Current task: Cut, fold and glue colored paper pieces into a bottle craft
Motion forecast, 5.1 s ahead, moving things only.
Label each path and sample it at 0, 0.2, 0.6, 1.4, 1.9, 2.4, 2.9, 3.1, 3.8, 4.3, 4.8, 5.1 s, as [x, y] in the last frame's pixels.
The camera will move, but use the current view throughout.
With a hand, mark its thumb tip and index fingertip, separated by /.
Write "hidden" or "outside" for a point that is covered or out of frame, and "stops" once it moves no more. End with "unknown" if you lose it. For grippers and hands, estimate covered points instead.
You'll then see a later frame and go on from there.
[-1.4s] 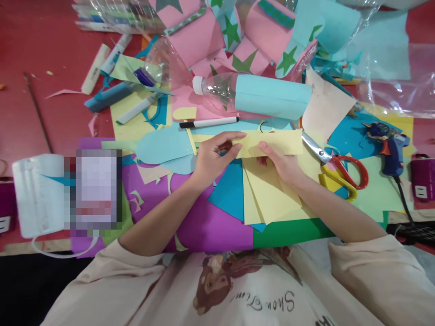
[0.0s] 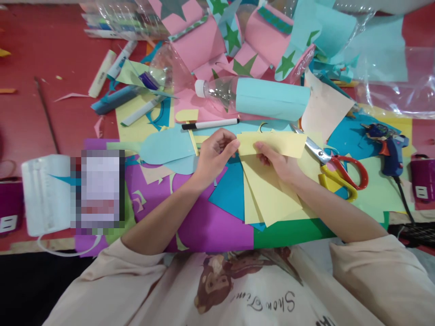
yellow paper strip: [272, 144] [272, 144] [271, 144] [268, 147] [272, 143] [274, 142] [271, 136] [268, 132] [263, 131] [260, 133] [247, 129] [246, 127]
left hand: [243, 140]/[235, 145] [245, 144]/[233, 155] [242, 146]/[231, 157] [241, 142]/[229, 159] [246, 146]/[231, 162] [250, 149]/[239, 154] [246, 146]/[240, 130] [246, 145]/[241, 132] [246, 154]/[251, 161] [254, 166]/[259, 162] [249, 157]/[255, 143] [248, 157]/[255, 141]
right hand: [254, 140]/[259, 157] [255, 140]/[260, 157] [254, 141]/[261, 159] [251, 145]/[260, 163] [255, 138]/[261, 158] [256, 139]/[265, 158] [260, 137]/[264, 155] [259, 139]/[266, 155] [262, 132]/[269, 145] [259, 134]/[266, 146] [267, 131]/[263, 134] [317, 162]/[315, 150]

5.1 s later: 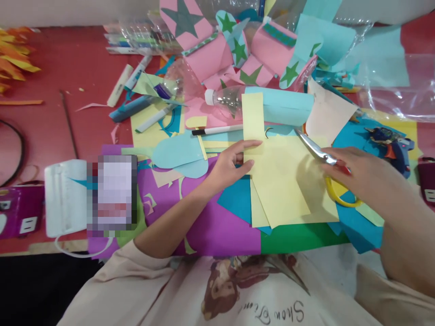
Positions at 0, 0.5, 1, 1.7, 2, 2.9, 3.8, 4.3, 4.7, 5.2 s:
yellow paper strip: [254, 131] [252, 130] [256, 134] [261, 137] [262, 136] [261, 132] [235, 120] [245, 131] [238, 123] [231, 116]
scissors with red and yellow handles: [333, 163] [334, 166] [330, 170] [309, 172] [309, 171] [310, 173] [340, 163] stops
plastic bottle wrapped in light blue paper: [265, 104] [265, 104] [265, 104] [265, 104] [265, 104] [265, 104] [265, 104] [265, 104] [265, 104] [321, 171]
left hand: [255, 161]/[262, 145] [258, 161]/[261, 140] [258, 164]/[265, 143] [258, 169]/[269, 148] [258, 170]/[269, 148] [256, 170]/[271, 149] [243, 143]/[249, 137] [241, 144]/[247, 137] [228, 136]/[229, 125] [229, 134]/[227, 124]
right hand: [323, 165]/[320, 154] [336, 174]/[333, 156] [325, 181]/[325, 166] [302, 181]/[302, 166] [300, 181]/[300, 165] [302, 180]/[303, 168] [348, 173]/[342, 158] [296, 128]/[293, 109] [283, 120]/[286, 91] [345, 189]/[348, 159]

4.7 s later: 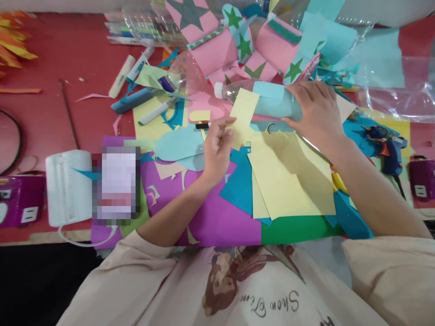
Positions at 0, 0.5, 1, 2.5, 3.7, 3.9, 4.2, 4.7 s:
yellow paper strip: [242, 117] [235, 111] [255, 144] [247, 159] [255, 180] stops
plastic bottle wrapped in light blue paper: [268, 99] [320, 163] [307, 175] [300, 168] stops
left hand: [232, 129]/[233, 119] [233, 128]/[231, 118] [247, 144]/[253, 141] [246, 171]/[251, 158] [257, 183]/[257, 162] [259, 182]/[257, 162] [259, 182]/[259, 163] [257, 179]/[258, 161]
right hand: [285, 116]/[288, 88] [342, 182]/[345, 154] [307, 188]/[309, 163] [275, 179]/[275, 144] [259, 180]/[261, 152] [258, 181]/[260, 153] [259, 178]/[260, 152] [259, 177]/[259, 160]

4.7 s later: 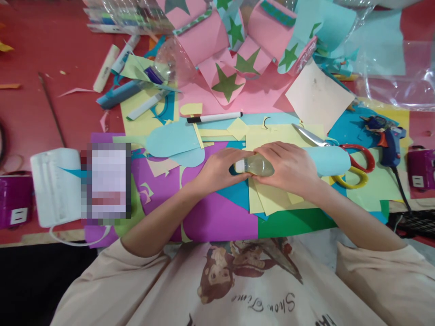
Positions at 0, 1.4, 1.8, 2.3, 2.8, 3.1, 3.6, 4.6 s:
yellow paper strip: [251, 174] [249, 156] [239, 158] [242, 156] [244, 162] [245, 162] [245, 163] [241, 155]
left hand: [252, 174]/[254, 155] [247, 174]/[249, 144] [245, 167]/[231, 160] [243, 163]/[234, 163] [244, 161]/[233, 165] [240, 160]/[234, 163] [236, 158]/[234, 165] [242, 159]/[232, 164]
right hand: [254, 171]/[254, 154] [256, 170]/[255, 157] [258, 164]/[259, 148] [258, 165]/[262, 152] [259, 165]/[263, 154] [259, 165]/[261, 153] stops

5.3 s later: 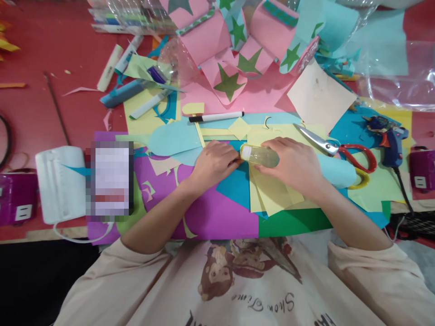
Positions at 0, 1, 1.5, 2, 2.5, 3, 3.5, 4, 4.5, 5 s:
yellow paper strip: [243, 154] [244, 176] [245, 177] [250, 187] [252, 193] [252, 193] [245, 171] [245, 166] stops
plastic bottle wrapped in light blue paper: [299, 165] [302, 179] [302, 179] [306, 186] [308, 191] [308, 191] [302, 177] [301, 174] stops
left hand: [242, 157]/[234, 164] [248, 168]/[246, 168] [247, 169]/[244, 171] [249, 183]/[252, 177] [249, 186]/[250, 182] [249, 183]/[250, 182] [245, 160]/[237, 166] [246, 159]/[235, 168] [245, 157]/[234, 167] [243, 161]/[231, 168]
right hand: [259, 163]/[263, 151] [261, 180]/[263, 164] [262, 183]/[264, 166] [271, 194]/[270, 175] [272, 207]/[272, 182] [271, 204]/[272, 182] [265, 177]/[268, 161] [262, 171]/[265, 155] [260, 169]/[264, 155] [259, 170]/[261, 156]

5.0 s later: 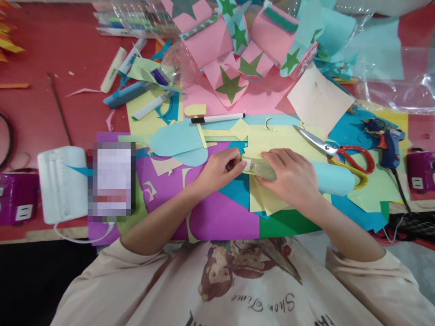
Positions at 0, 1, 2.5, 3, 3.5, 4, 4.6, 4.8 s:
yellow paper strip: [245, 166] [245, 165] [250, 168] [252, 169] [253, 174] [253, 170] stops
plastic bottle wrapped in light blue paper: [300, 174] [299, 173] [302, 180] [304, 181] [305, 184] [304, 182] stops
left hand: [244, 161]/[232, 168] [244, 157]/[232, 166] [243, 165]/[244, 169] [248, 163]/[242, 170] [249, 167]/[241, 169] [249, 163]/[245, 172] stops
right hand: [260, 170]/[262, 157] [259, 170]/[261, 155] [269, 177]/[270, 162] [268, 178]/[274, 161] [270, 181]/[276, 165] [269, 179]/[274, 163] [268, 181]/[272, 164] [270, 176]/[270, 162]

